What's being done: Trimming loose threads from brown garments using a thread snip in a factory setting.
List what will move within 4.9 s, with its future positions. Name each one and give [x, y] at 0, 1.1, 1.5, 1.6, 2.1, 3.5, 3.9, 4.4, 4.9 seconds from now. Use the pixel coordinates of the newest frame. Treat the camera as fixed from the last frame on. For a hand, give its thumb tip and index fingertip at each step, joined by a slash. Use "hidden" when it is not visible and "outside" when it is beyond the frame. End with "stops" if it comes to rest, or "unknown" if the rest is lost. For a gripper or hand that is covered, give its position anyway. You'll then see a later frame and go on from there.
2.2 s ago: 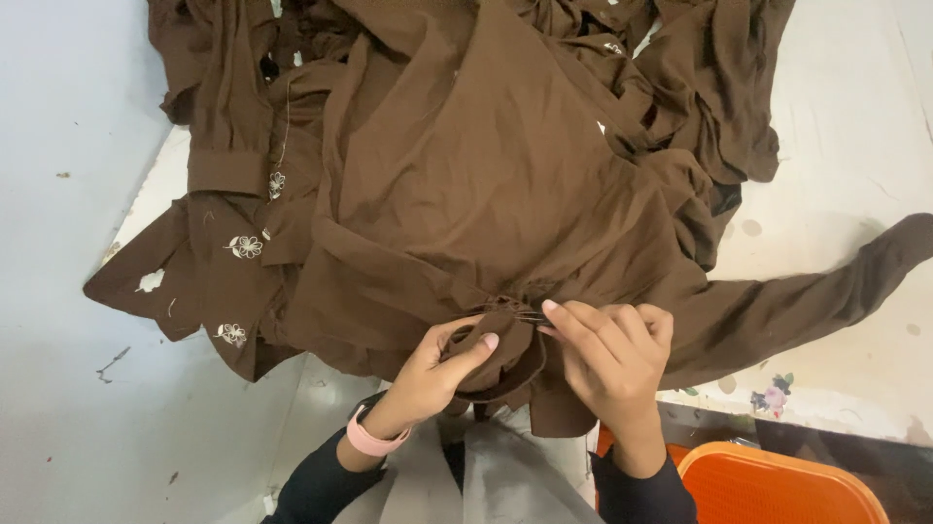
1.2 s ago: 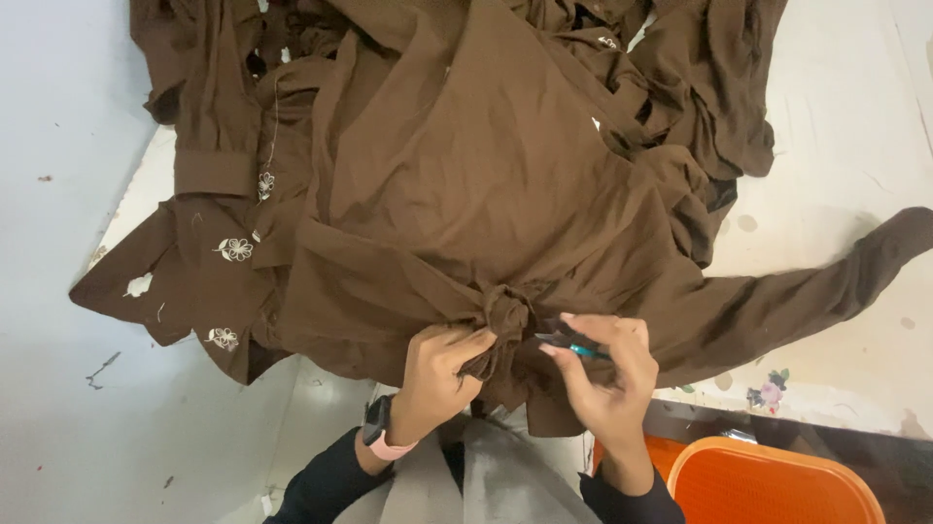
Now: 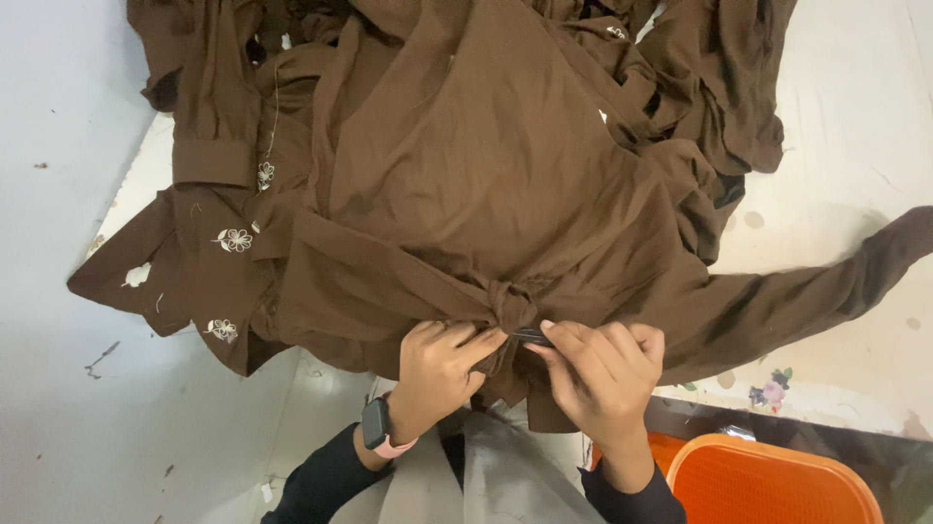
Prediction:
black and teal thread snip: [536, 336] [555, 332] [545, 338] [543, 337] [544, 335] [570, 355] [587, 370] [593, 374] [621, 392]
left hand: [462, 357]/[499, 335] [473, 364]/[505, 329] [481, 362]/[511, 330] [484, 362]/[513, 329] [495, 358]/[515, 329] [488, 375]/[514, 333] [478, 367]/[509, 333] [472, 364]/[506, 328] [486, 335]/[493, 300]
right hand: [539, 335]/[546, 329] [560, 335]/[567, 328] [551, 340]/[555, 330] [551, 340]/[555, 328] [551, 337]/[557, 327] [554, 347]/[569, 334] [552, 340]/[540, 349] [549, 349]/[538, 351] [590, 350]/[568, 357]

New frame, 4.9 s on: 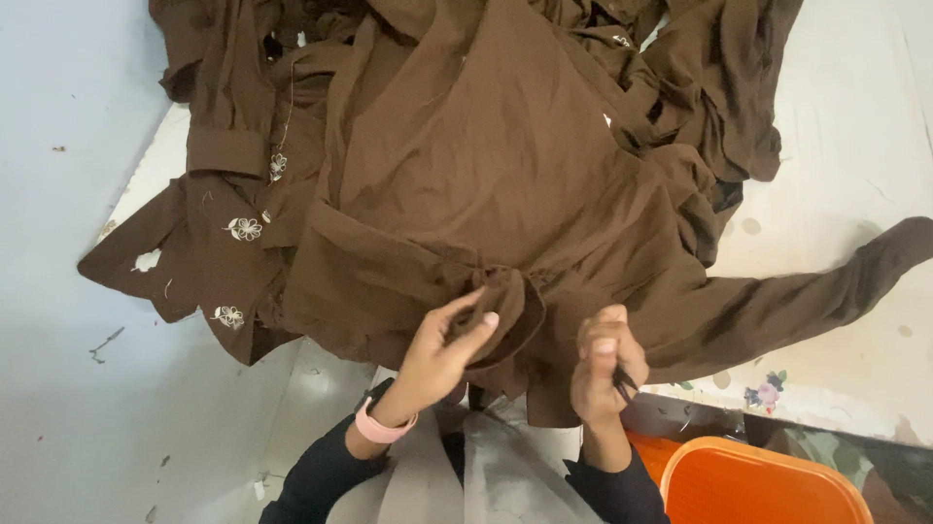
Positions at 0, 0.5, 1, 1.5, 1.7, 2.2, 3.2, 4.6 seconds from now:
black and teal thread snip: [622, 381] [534, 383] [565, 331] [554, 370] [552, 360] [509, 327] [436, 422] [559, 425]
left hand: [493, 323]/[500, 291] [489, 317]/[504, 294] [432, 304]/[427, 263] [478, 366]/[476, 338] [408, 300]/[387, 275] [387, 320]/[396, 308] [407, 381]/[379, 369] [22, 360]/[2, 341]
right hand: [594, 340]/[572, 348] [509, 344]/[516, 332] [512, 309]/[525, 298] [522, 322]/[529, 321] [519, 317]/[520, 316] [483, 302]/[478, 295] [435, 373]/[414, 361] [536, 375]/[537, 362]

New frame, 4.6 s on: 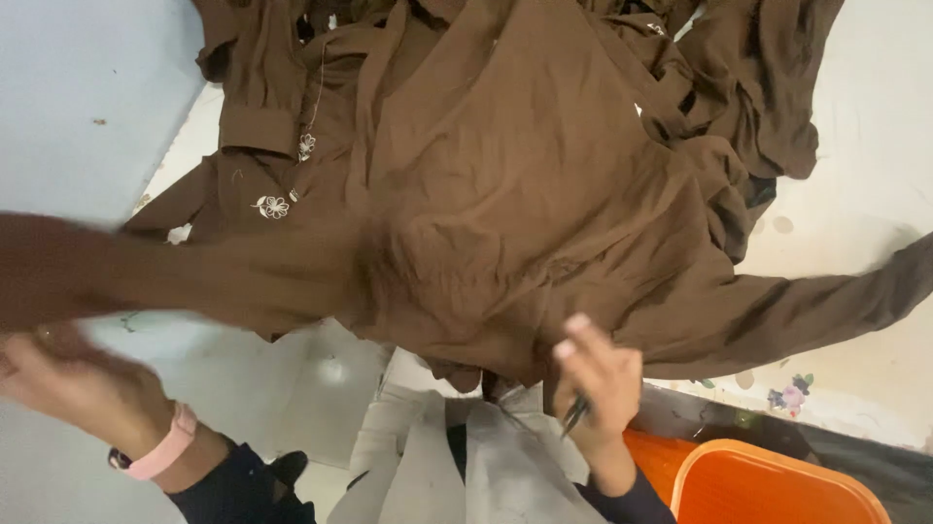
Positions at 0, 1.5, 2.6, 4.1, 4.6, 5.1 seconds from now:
brown embroidered shirt: [510, 196] [465, 201] [463, 204] [463, 204] [459, 200] [457, 197]
black and teal thread snip: [574, 413] [536, 345] [620, 337] [635, 340] [632, 350] [611, 350]
left hand: [58, 324]/[40, 304] [361, 265]/[382, 240] [327, 237]/[337, 234] [574, 327]/[572, 324] [562, 319]/[569, 314] [551, 325]/[543, 322]
right hand: [553, 362]/[554, 350] [507, 340]/[508, 324] [580, 309]/[583, 293] [633, 306]/[621, 299] [609, 323]/[616, 306] [589, 348]/[602, 337]

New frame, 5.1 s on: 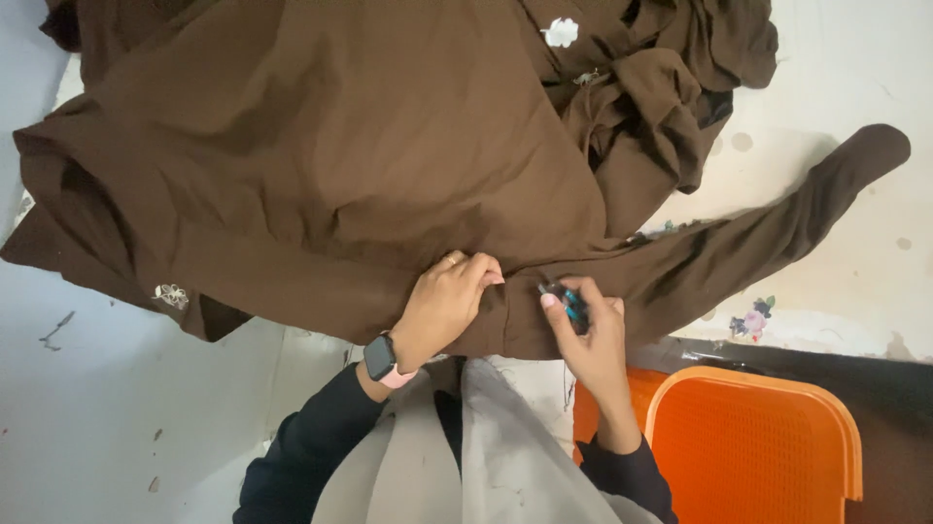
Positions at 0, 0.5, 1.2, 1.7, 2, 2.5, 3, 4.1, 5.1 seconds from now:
brown embroidered shirt: [386, 153] [388, 155] [387, 158] [387, 168] [377, 181] [454, 38] [427, 137] [409, 155] [416, 156]
black and teal thread snip: [566, 301] [526, 302] [541, 317] [554, 322] [560, 338] hidden hidden [586, 220] [581, 240]
left hand: [501, 283]/[493, 280] [508, 278]/[496, 280] [485, 343]/[482, 339] [168, 360]/[130, 371] [250, 324]/[177, 297] outside outside [494, 234]/[490, 203] [535, 229]/[528, 199]
right hand: [542, 302]/[556, 288] [522, 301]/[541, 306] [500, 343]/[531, 297] [515, 365]/[536, 301] [574, 328]/[553, 316] [862, 166]/outside [924, 186]/outside [553, 211]/[554, 205] [557, 242]/[575, 222]

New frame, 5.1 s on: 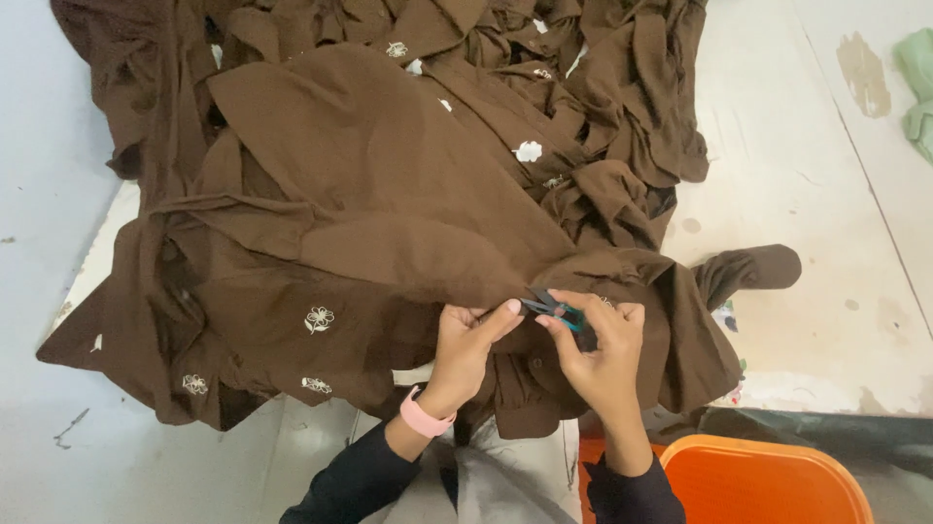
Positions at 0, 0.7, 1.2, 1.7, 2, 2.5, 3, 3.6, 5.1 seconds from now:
black and teal thread snip: [557, 311] [545, 319] [521, 318] [513, 326] [508, 326] [540, 318] [456, 336] [444, 340] [446, 349]
left hand: [519, 305]/[511, 279] [505, 324]/[505, 310] [493, 325]/[490, 313] [485, 331]/[488, 324] [486, 334]/[490, 327] [421, 312]/[426, 331] [401, 337]/[415, 358] [395, 335]/[406, 365] [397, 343]/[398, 379]
right hand: [537, 314]/[550, 297] [530, 314]/[534, 309] [514, 317]/[516, 309] [502, 322]/[500, 316] [500, 326]/[500, 318] [525, 319]/[522, 311] [455, 335]/[457, 327] [447, 335]/[445, 333] [444, 347]/[441, 341]

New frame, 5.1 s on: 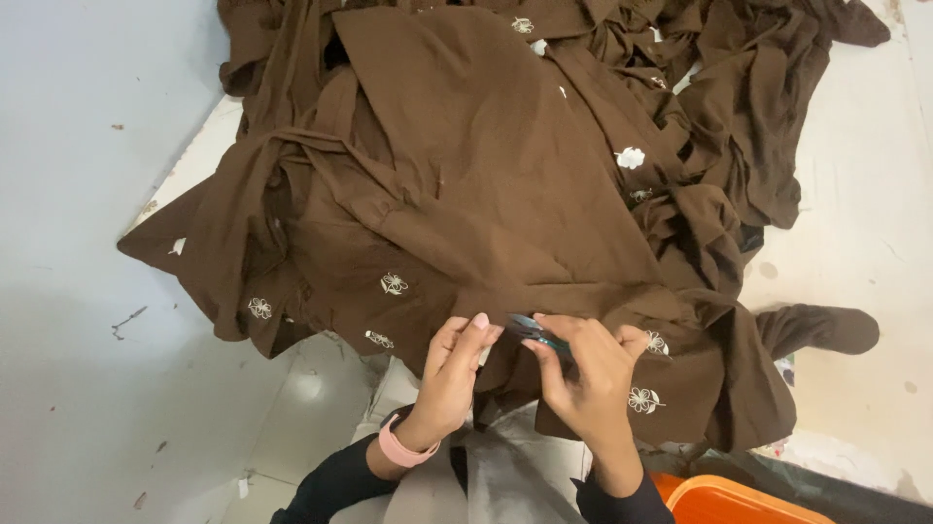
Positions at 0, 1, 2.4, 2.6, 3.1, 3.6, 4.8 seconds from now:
brown embroidered shirt: [499, 236] [508, 200] [513, 206] stops
black and teal thread snip: [539, 335] [639, 326] [601, 330] [592, 326] [618, 329] [601, 329] [604, 338]
left hand: [481, 318]/[472, 352] [523, 230]/[513, 211] [552, 320]/[557, 268] [550, 322]/[558, 270] [549, 321]/[549, 264] [551, 311]/[542, 256] [540, 304]/[539, 252]
right hand: [537, 333]/[536, 326] [623, 320]/[642, 301] [582, 331]/[596, 318] [577, 329]/[588, 314] [592, 324]/[606, 313] [585, 335]/[603, 325] [592, 338]/[598, 328]

